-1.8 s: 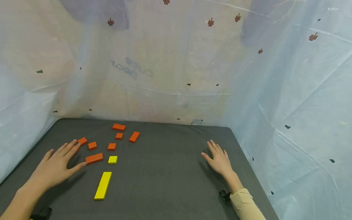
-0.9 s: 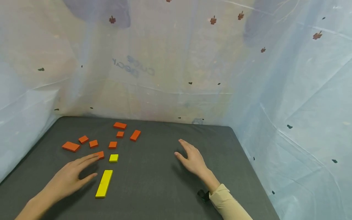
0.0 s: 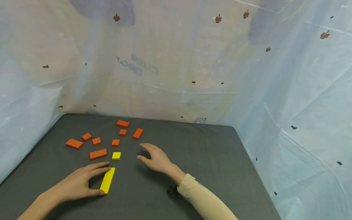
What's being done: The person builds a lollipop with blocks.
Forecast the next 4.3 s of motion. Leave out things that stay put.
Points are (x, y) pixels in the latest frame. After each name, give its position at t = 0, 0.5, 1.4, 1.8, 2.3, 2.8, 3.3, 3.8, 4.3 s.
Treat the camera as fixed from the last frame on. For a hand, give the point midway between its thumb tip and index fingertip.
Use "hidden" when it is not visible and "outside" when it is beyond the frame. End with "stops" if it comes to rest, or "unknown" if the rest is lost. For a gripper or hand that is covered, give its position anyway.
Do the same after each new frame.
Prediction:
long yellow block: (107, 181) (107, 181) (108, 181) (108, 181) (124, 173) (149, 173) (157, 173) stops
small yellow square block: (117, 156) (117, 156) (116, 156) (116, 157) (134, 147) (154, 145) (162, 151) (160, 155) (159, 156)
left hand: (105, 182) (105, 182) (105, 183) (106, 182) (122, 175) (147, 175) (154, 175) stops
right hand: (136, 151) (118, 155) (113, 156) (114, 157) (131, 148) (152, 146) (160, 151) stops

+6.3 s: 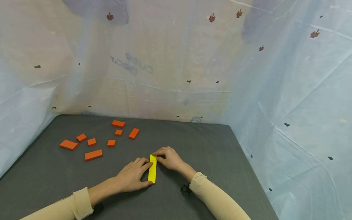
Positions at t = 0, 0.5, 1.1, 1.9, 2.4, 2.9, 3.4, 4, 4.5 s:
orange rectangular block: (134, 133) (134, 133) (134, 133) (134, 133) (134, 133) (136, 134) (142, 139) (152, 147) (154, 151)
left hand: (150, 174) (149, 172) (135, 140) (131, 133) (131, 135) (132, 135) (138, 141) (147, 149) (150, 153)
right hand: (152, 157) (152, 155) (151, 165) (150, 172) stops

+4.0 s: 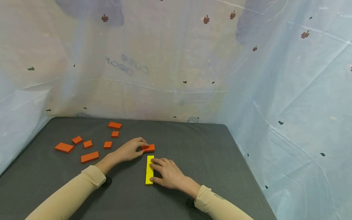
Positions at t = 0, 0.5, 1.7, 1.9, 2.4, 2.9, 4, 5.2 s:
small orange square block: (108, 145) (108, 145) (108, 145) (108, 145) (108, 145) hidden (108, 145) (138, 140)
left hand: (144, 150) (147, 154) (147, 156) (147, 156) (146, 154) (127, 143) (105, 145) (135, 142)

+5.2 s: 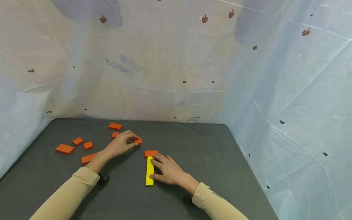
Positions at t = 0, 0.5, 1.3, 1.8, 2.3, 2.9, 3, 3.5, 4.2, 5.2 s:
small orange square block: (138, 141) (146, 144) (148, 147) stops
small orange square block: (115, 135) (115, 135) (115, 135) (115, 135) (115, 135) (115, 135) (115, 135) (115, 135) (116, 135) (125, 133)
left hand: (136, 143) (145, 145) (146, 148) (146, 148) (146, 148) (141, 141) (136, 138) (117, 131) (113, 135) (123, 135)

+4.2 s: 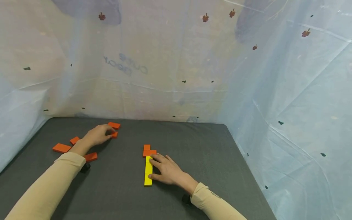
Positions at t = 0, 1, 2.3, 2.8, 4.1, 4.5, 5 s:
small orange square block: (114, 134) (124, 132) (153, 141) (154, 145) stops
left hand: (111, 135) (121, 134) (150, 143) (152, 147) (152, 147) (150, 144) (132, 130)

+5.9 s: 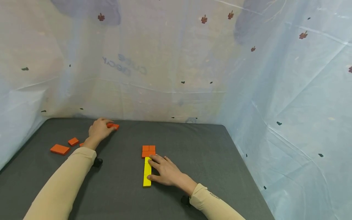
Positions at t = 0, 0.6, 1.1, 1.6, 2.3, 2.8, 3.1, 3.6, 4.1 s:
orange rectangular block: (113, 126) (114, 126) (114, 127) (122, 130) (136, 139) (138, 144) stops
left hand: (111, 125) (113, 127) (113, 128) (121, 132) (133, 145) (135, 148) stops

